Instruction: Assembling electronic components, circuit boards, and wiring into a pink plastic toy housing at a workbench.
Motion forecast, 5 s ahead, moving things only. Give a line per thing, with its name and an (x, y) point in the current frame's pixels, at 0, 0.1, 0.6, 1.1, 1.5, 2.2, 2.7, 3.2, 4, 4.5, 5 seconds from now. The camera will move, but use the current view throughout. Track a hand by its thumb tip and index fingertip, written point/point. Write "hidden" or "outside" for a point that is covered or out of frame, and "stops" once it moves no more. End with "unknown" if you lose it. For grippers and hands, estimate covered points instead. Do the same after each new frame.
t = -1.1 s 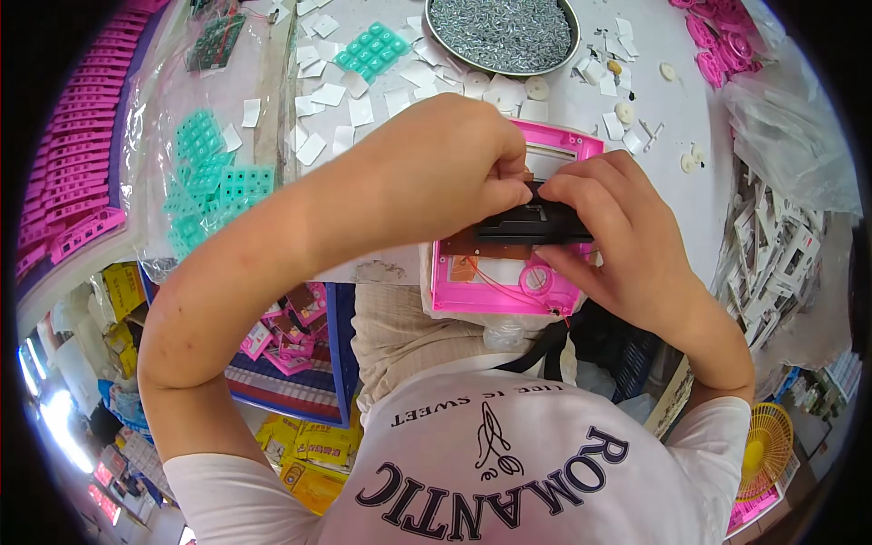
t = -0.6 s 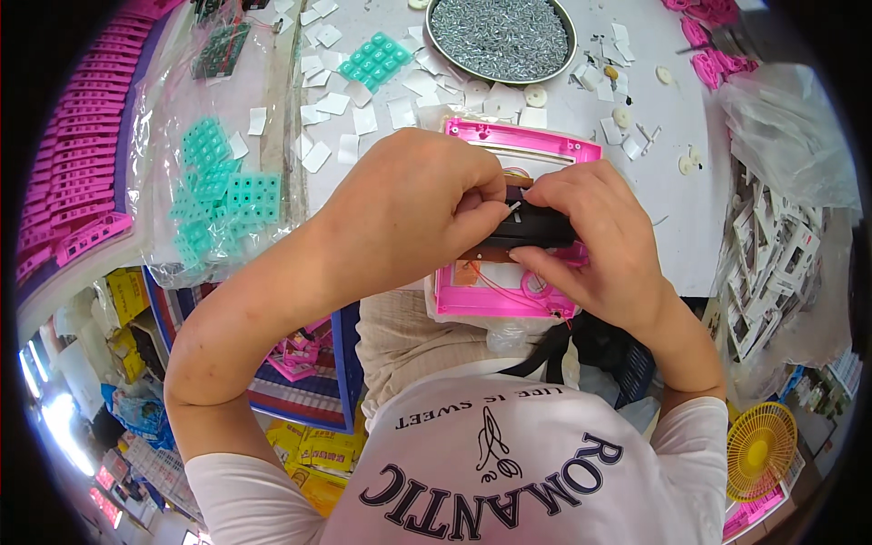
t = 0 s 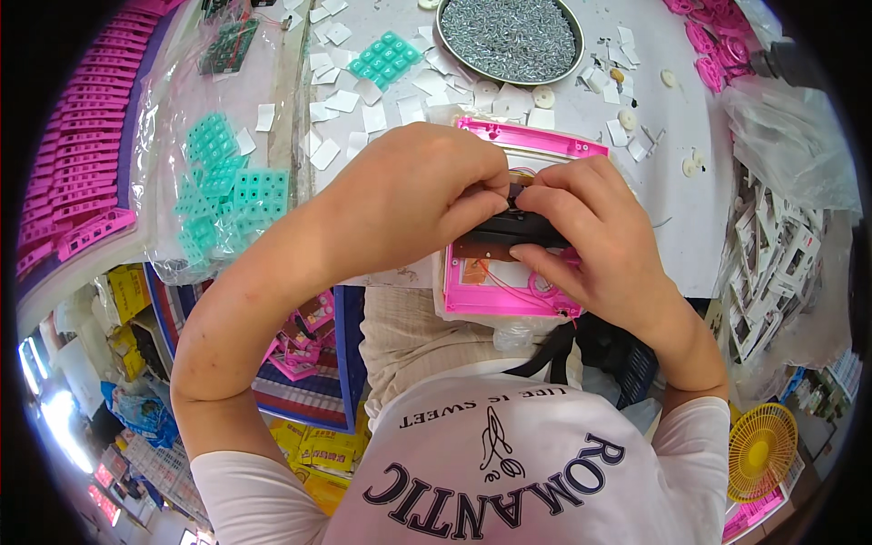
black plastic component: (518, 228) (512, 229) (509, 226) (515, 224) (516, 232) (545, 211) (545, 211) (545, 211) (527, 219) (519, 222) (507, 228)
gray electric screwdriver: hidden hidden hidden hidden hidden (729, 27) (807, 319) (776, 361) (758, 266) (748, 272) (734, 299)
left hand: (491, 199)/(484, 192) (490, 204)/(482, 195) (497, 202)/(477, 205) (506, 204)/(494, 188) (501, 188)/(485, 181) (507, 42)/(499, 37) (526, 273)/(538, 266) (524, 275)/(526, 263) (501, 241)/(505, 201) (501, 246)/(505, 203) (502, 250)/(505, 210)
right hand: (533, 249)/(529, 204) (532, 249)/(526, 208) (548, 254)/(532, 215) (556, 263)/(539, 214) (579, 252)/(558, 197) unknown

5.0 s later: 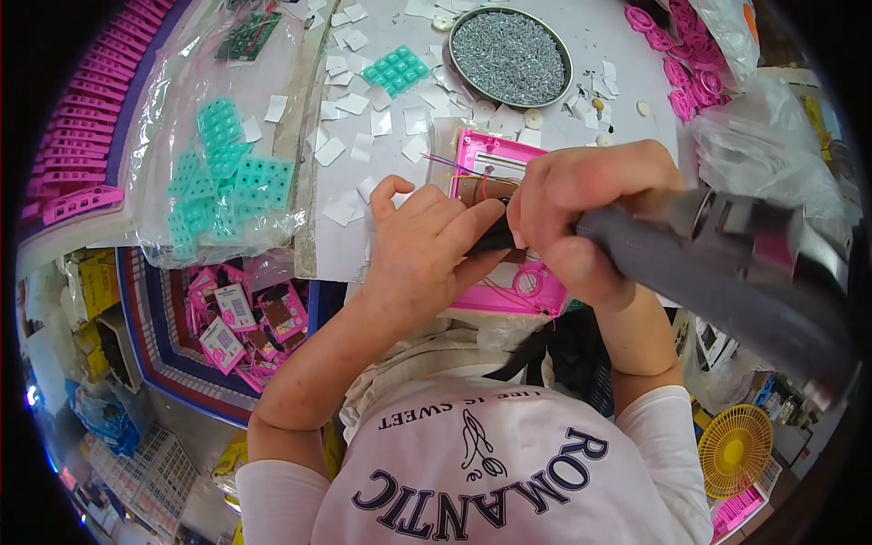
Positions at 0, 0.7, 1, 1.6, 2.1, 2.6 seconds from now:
black plastic component: (496, 232) (525, 170) (523, 166) (562, 163) stops
gray electric screwdriver: (702, 266) hidden hidden (760, 102) (777, 166) (767, 234)
left hand: (488, 255)/(495, 216) (498, 226)/(498, 155) (497, 227)/(507, 165) (498, 70)/(487, 65) (549, 173)/(546, 168) (549, 207)/(559, 194)
right hand: (532, 274)/(565, 161) (553, 140)/(559, 147) (553, 199)/(546, 159) unknown

